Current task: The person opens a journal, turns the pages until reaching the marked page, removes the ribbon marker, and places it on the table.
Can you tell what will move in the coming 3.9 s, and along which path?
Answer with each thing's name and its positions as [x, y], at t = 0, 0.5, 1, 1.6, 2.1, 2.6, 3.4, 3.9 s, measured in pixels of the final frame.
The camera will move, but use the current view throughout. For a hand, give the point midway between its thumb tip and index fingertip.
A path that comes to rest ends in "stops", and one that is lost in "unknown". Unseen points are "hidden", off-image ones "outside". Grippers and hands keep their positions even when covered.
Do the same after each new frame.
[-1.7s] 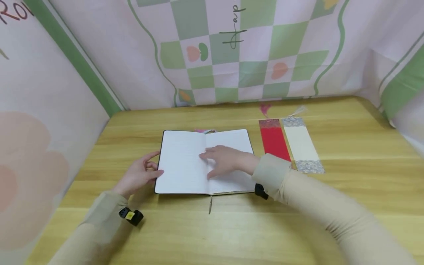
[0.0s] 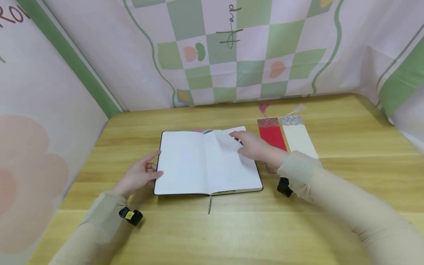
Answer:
right hand: [243, 142] [242, 135] [224, 133] [201, 160] unknown

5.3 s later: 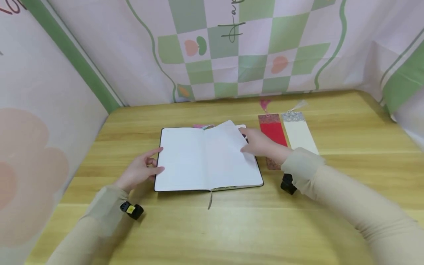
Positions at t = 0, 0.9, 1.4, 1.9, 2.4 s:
right hand: [247, 142] [249, 135] [226, 127] [200, 154] [194, 168]

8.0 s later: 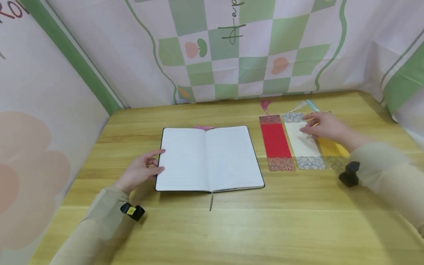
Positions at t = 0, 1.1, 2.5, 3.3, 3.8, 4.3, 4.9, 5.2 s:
right hand: [309, 125] [238, 137] [239, 139] [243, 132] [250, 132] [251, 129] [214, 148] [209, 147]

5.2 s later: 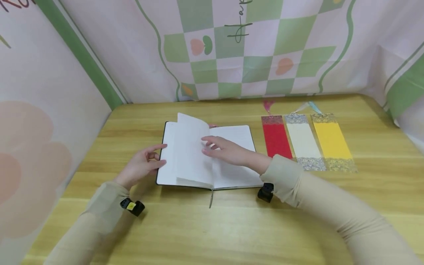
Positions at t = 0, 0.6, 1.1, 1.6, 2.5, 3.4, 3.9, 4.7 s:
right hand: [211, 145] [204, 150] [204, 152] [214, 152] [240, 136] [249, 124] [218, 145] [202, 169]

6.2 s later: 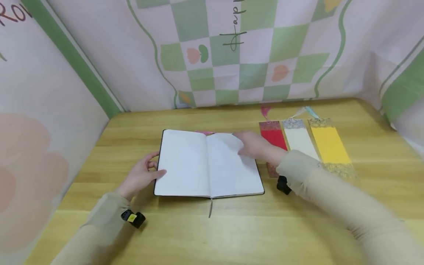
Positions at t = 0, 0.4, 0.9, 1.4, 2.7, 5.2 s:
pale green bookmark with patterned ends: hidden [229, 191] [229, 191] [229, 191] [229, 191] [367, 146]
right hand: [243, 144] [249, 141] [231, 139] [208, 166] [240, 139] [383, 136]

